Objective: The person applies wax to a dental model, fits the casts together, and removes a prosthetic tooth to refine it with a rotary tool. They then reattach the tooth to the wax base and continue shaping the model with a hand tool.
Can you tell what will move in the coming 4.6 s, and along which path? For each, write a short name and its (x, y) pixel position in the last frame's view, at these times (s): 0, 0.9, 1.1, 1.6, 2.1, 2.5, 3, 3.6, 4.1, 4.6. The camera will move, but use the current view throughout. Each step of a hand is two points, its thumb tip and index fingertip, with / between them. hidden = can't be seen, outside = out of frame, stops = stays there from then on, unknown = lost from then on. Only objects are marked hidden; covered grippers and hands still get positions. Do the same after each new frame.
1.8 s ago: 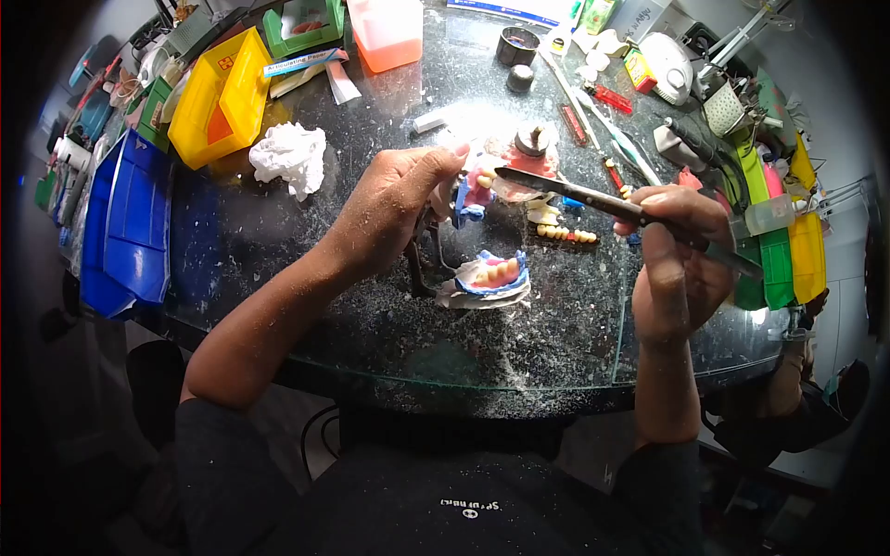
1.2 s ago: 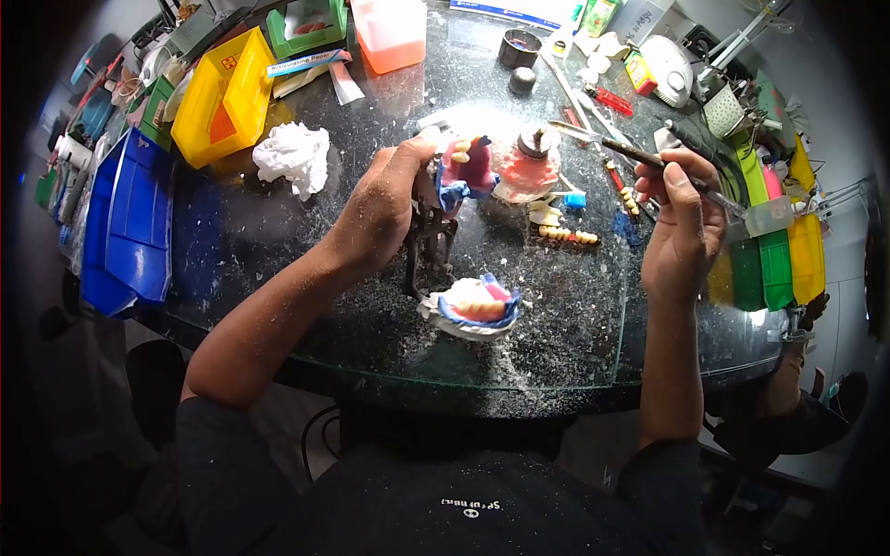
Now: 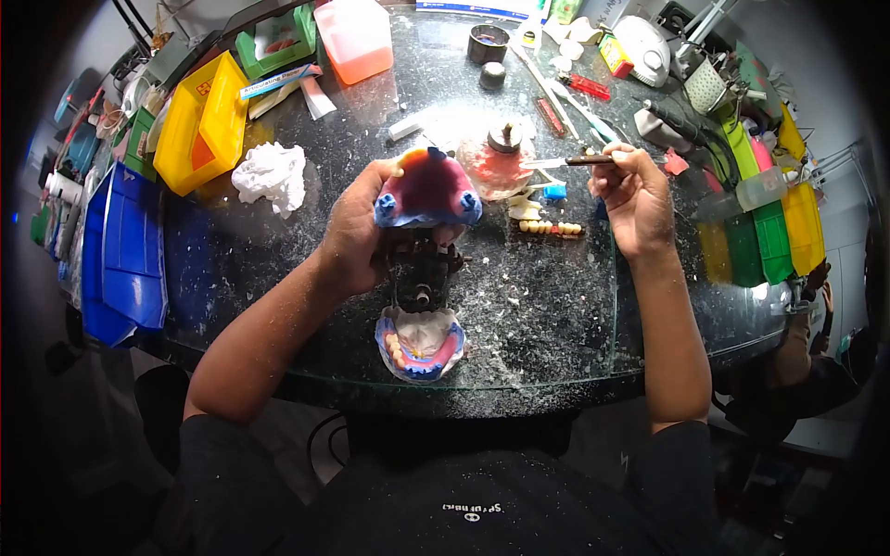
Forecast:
dental articulator with upper and lower casts: (423, 264) (429, 274) (439, 295) (439, 300) stops
wax knife with dark wooden handle: (594, 160) (613, 142) (624, 136) (618, 130) (575, 196) (570, 197) (569, 200) (566, 209) (571, 201) (571, 201)
left hand: (406, 151)/(454, 182) (411, 171)/(462, 200) (422, 181)/(474, 214) (428, 183)/(472, 226) (428, 181)/(483, 214) (435, 184)/(483, 219) (429, 182)/(481, 222) (427, 178)/(478, 205) (428, 185)/(480, 216) (433, 186)/(480, 227)
right hand: (623, 152)/(607, 151) (642, 141)/(627, 133) (639, 136)/(629, 124) (638, 130)/(628, 118) (585, 195)/(579, 168) (564, 205)/(572, 174) (568, 207)/(573, 178) (566, 217)/(569, 189) (568, 213)/(576, 183) (572, 212)/(578, 182)

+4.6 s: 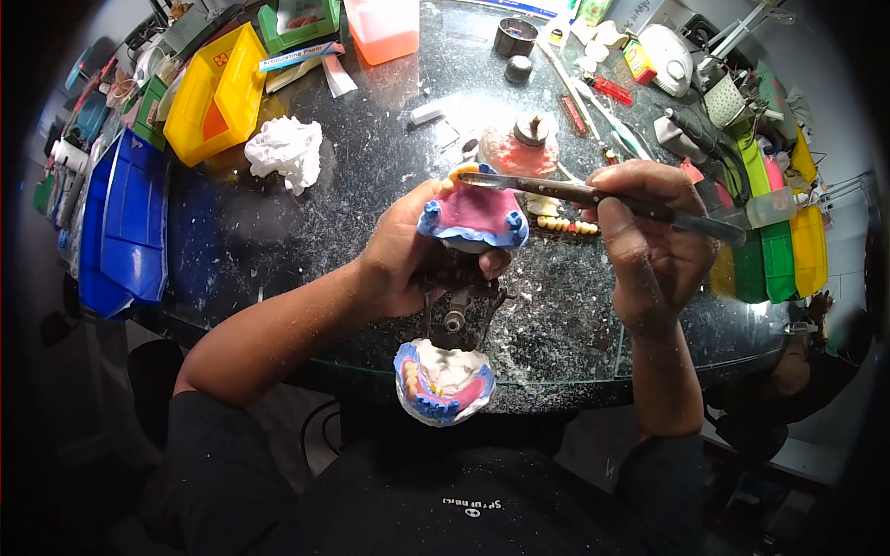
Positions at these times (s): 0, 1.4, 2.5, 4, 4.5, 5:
wax knife with dark wooden handle: (602, 199) (601, 202) (602, 200) (601, 217) (618, 162) (617, 162)
right hand: (602, 210)/(611, 181) (598, 210)/(609, 184) (596, 209)/(607, 184) (586, 223)/(604, 199) (647, 156)/(636, 154) (644, 157)/(633, 154)

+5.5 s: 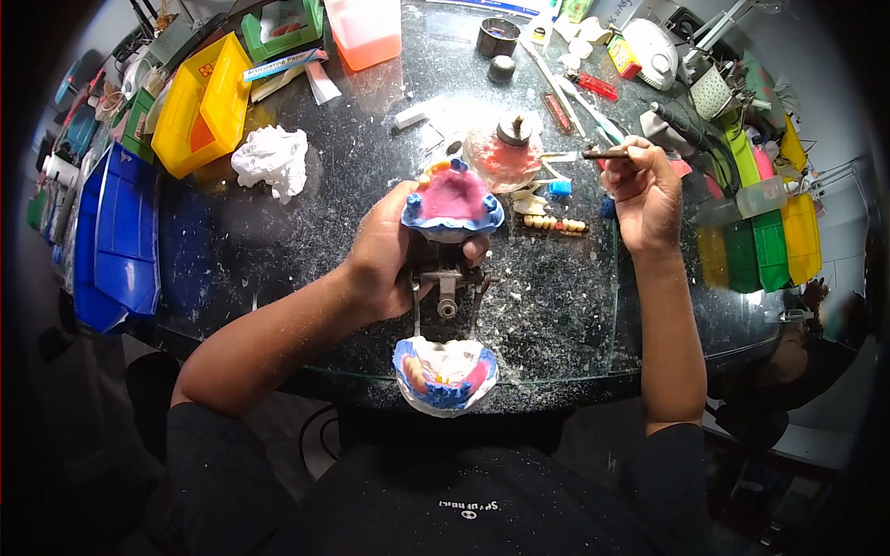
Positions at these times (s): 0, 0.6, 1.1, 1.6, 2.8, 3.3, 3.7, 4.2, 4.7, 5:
wax knife with dark wooden handle: (609, 154) (635, 133) (619, 148) (577, 187) (576, 193) stops
right hand: (640, 148)/(626, 145) (644, 134)/(642, 125) (635, 151)/(635, 135) (559, 195)/(569, 171) (555, 202)/(567, 177) (563, 203)/(567, 177) (559, 207)/(571, 183) unknown

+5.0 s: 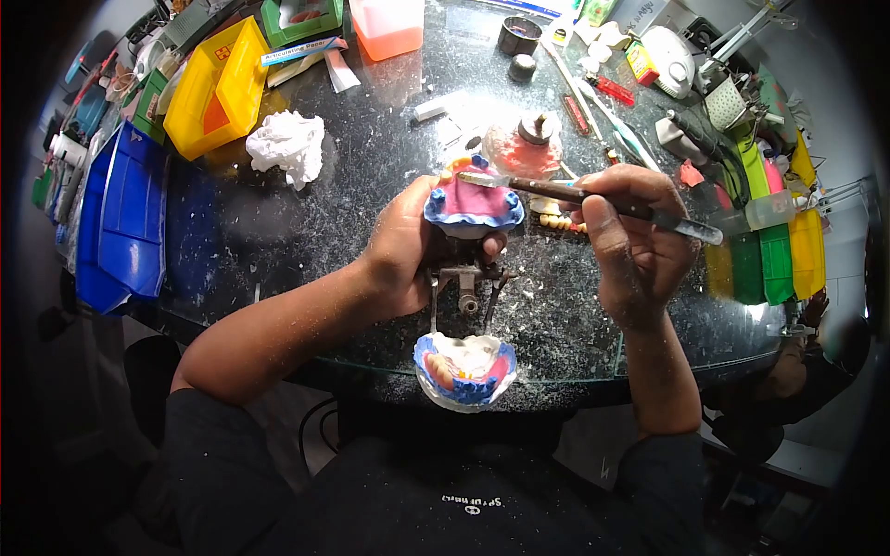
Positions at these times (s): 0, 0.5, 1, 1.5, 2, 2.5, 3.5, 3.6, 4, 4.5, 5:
dental articulator with upper and lower casts: (469, 282) (465, 281) (436, 214) (464, 212) (471, 216) (466, 226) (415, 295) stops
wax knife with dark wooden handle: (595, 199) (673, 157) (596, 137) stops
left hand: (445, 176)/(497, 198) (451, 170)/(498, 195) (379, 109)/(446, 131) (425, 112)/(475, 146) (451, 144)/(484, 169) (448, 162)/(484, 168) (388, 295)/(454, 243) (387, 298)/(453, 245) (390, 295)/(453, 247) (390, 302)/(453, 253) (397, 283)/(457, 243)
right hand: (586, 207)/(599, 183) (680, 166)/(679, 150) (529, 279)/(547, 224) (507, 278)/(522, 233) (510, 272)/(529, 222) (503, 277)/(520, 230) (464, 319)/(468, 298) (463, 322)/(467, 302) (464, 322)/(469, 304) (464, 327)/(468, 308) (463, 326)/(472, 300)

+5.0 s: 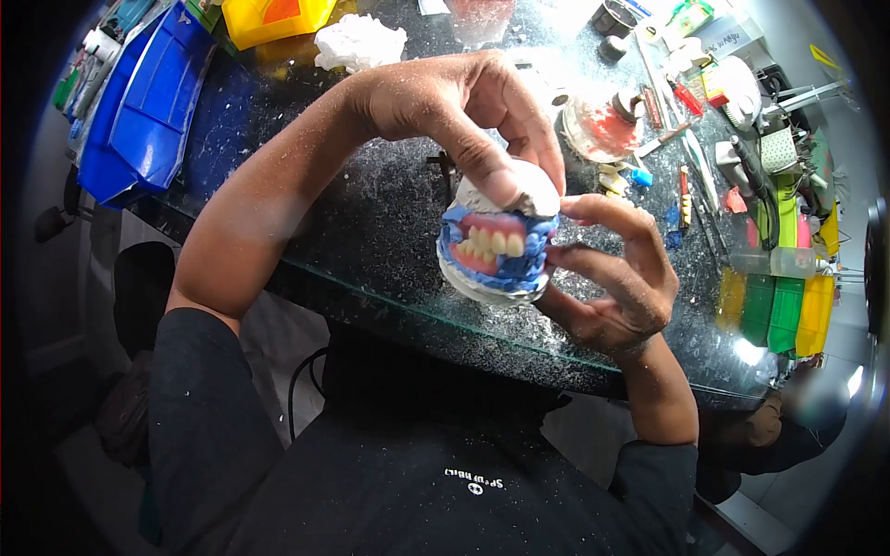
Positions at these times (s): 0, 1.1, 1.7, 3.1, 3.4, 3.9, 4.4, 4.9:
dental articulator with upper and lower casts: (498, 234) (532, 184) (523, 193) (500, 229) (510, 218) (508, 168) (514, 198) (512, 197)
left hand: (496, 207)/(547, 188) (580, 122)/(531, 152) (568, 144)/(540, 159) (504, 197)/(550, 187) (547, 169)/(557, 167) (379, 70)/(456, 78) (399, 170)/(455, 119) (381, 157)/(449, 120)
right hand: (533, 278)/(556, 251) (561, 241)/(582, 208) (554, 245)/(573, 216) (521, 284)/(551, 268) (533, 271)/(563, 249) (604, 190)/(605, 149) (612, 189)/(605, 144) (614, 188)/(611, 142)

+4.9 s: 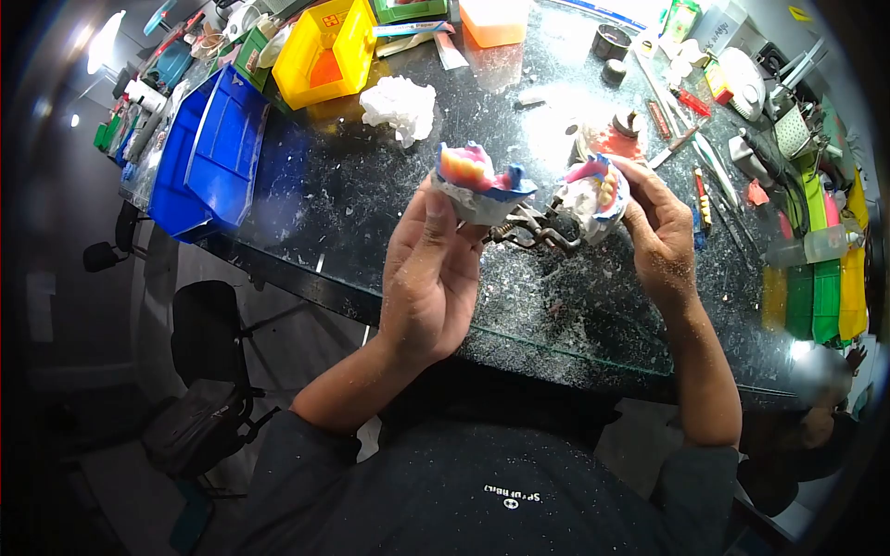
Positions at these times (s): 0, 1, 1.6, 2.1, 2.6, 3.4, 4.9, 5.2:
dental articulator with upper and lower casts: (530, 215) (604, 231) (598, 228) (566, 199) (541, 217) (532, 211) (538, 148) (547, 143)
left hand: (422, 192)/(471, 161) (533, 220)/(575, 209) (526, 208)/(572, 204) (581, 109)/(595, 172) (570, 146)/(578, 185) (556, 133)/(566, 174) (477, 66)/(533, 96) (477, 64)/(533, 87)
right hand: (620, 197)/(612, 158) (635, 292)/(628, 159) (628, 302)/(632, 162) (597, 248)/(614, 220) (570, 252)/(582, 237) (564, 275)/(586, 242) (665, 226)/(664, 212) (671, 216)/(672, 204)

